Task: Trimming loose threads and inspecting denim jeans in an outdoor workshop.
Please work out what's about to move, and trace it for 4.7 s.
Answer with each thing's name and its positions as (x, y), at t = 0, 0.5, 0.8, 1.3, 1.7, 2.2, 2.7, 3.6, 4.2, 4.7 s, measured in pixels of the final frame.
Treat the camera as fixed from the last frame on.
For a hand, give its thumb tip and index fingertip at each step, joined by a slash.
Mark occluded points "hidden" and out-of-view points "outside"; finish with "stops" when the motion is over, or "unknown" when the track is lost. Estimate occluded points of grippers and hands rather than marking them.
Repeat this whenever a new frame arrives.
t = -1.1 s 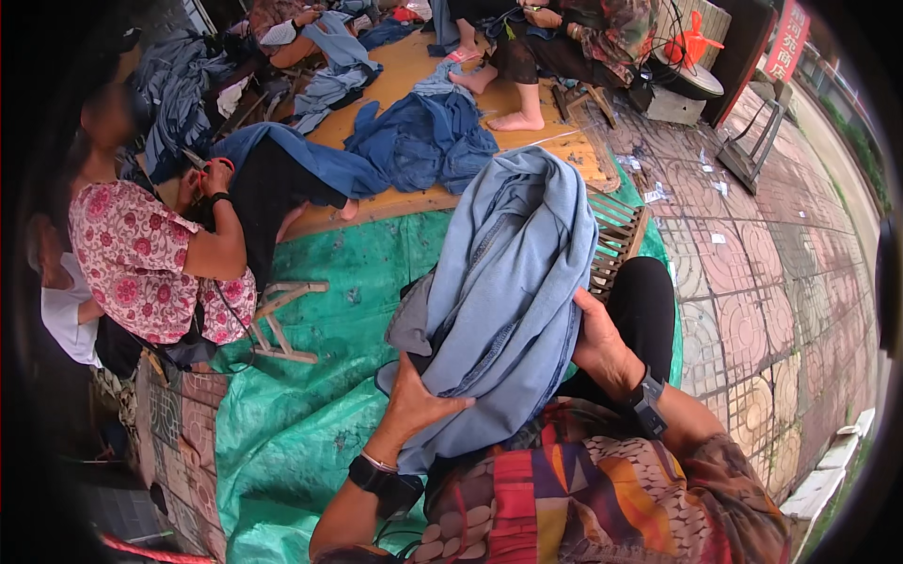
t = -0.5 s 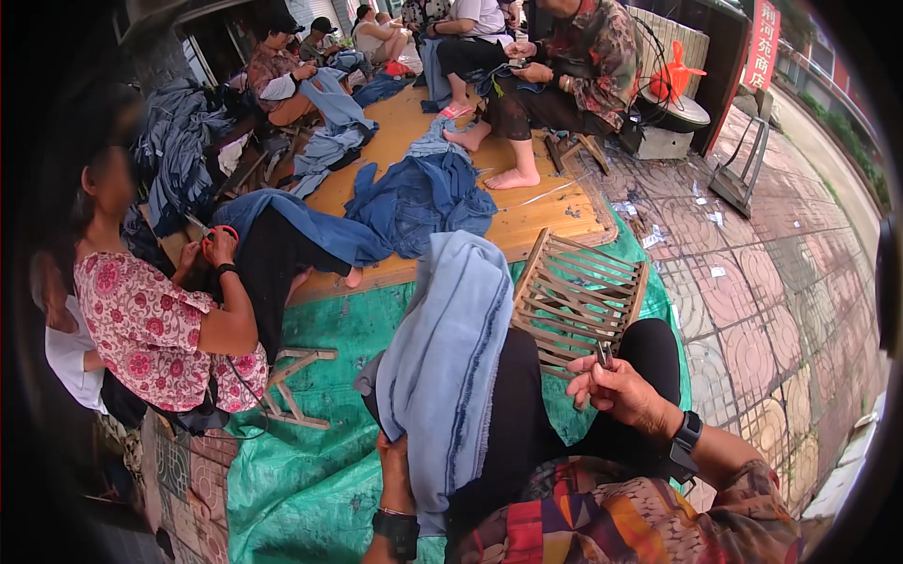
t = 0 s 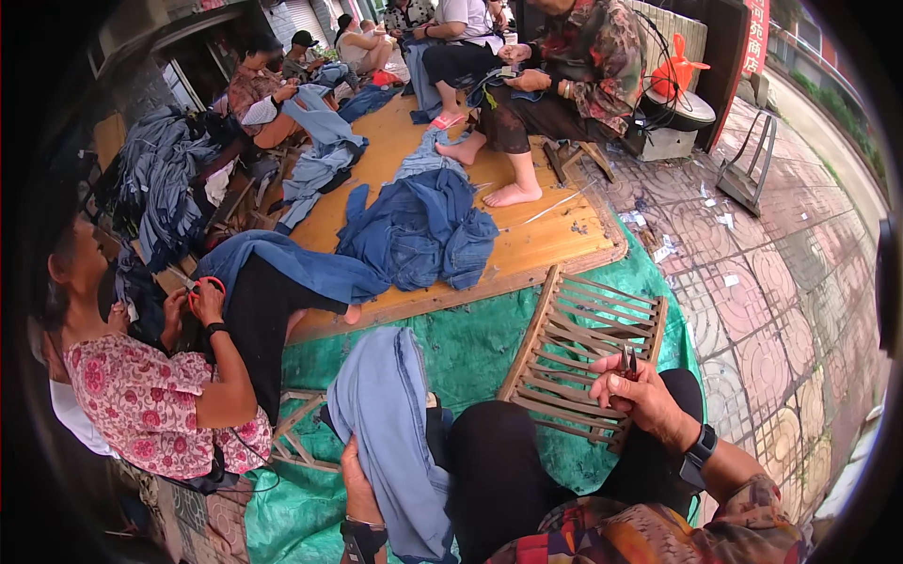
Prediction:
light blue jeans: (388, 430) (376, 95) (442, 152) stops
dark blue jeans with open zipper: (444, 237) (444, 237) (444, 237) (469, 233) (454, 222) (447, 266) (511, 178) (626, 289) (604, 273) (606, 290)
dark blue jeans with green tag: (384, 243) (384, 243) (384, 243) (384, 243) (384, 243) (384, 243) (384, 243) (384, 243) (436, 287) (364, 178)
small thread snips: (628, 365) (638, 354) (643, 354) (647, 362) (650, 369) (669, 379) (696, 369) (736, 353) (740, 353) (750, 359)
left hand: (353, 429)/(373, 420) (351, 160)/(367, 160) (455, 277)/(434, 276) (474, 284)/(462, 287) (396, 234)/(400, 240) (358, 217)/(374, 216) outside (470, 351)/(421, 331) (416, 326)/(406, 322) (314, 130)/(310, 134)
right hand: (610, 378)/(596, 369) (623, 364)/(611, 356) (622, 369)/(613, 361) (629, 358)/(618, 359) (633, 387)/(620, 375) (646, 391)/(635, 377) (595, 371)/(624, 289) (711, 350)/(704, 342) (717, 348)/(709, 338) (726, 357)/(724, 345)

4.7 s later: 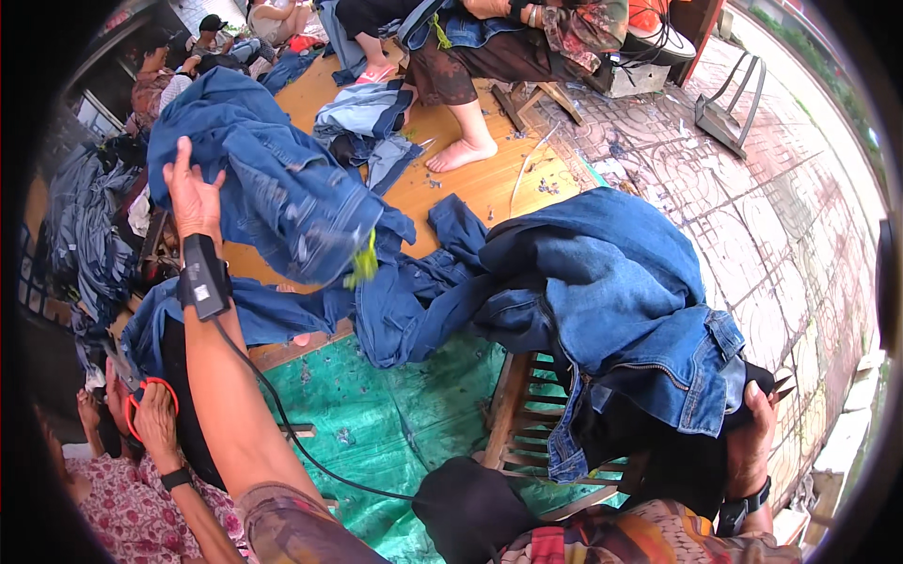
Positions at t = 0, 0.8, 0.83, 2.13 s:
dark blue jeans with open zipper: (607, 303) (609, 305) (607, 304) (585, 295)
dark blue jeans with green tag: (268, 176) (359, 219) (359, 219) (350, 234)
left hand: (180, 149)/(183, 151) (406, 316)/(390, 328) (412, 323)/(393, 330) (310, 249)/(284, 240)

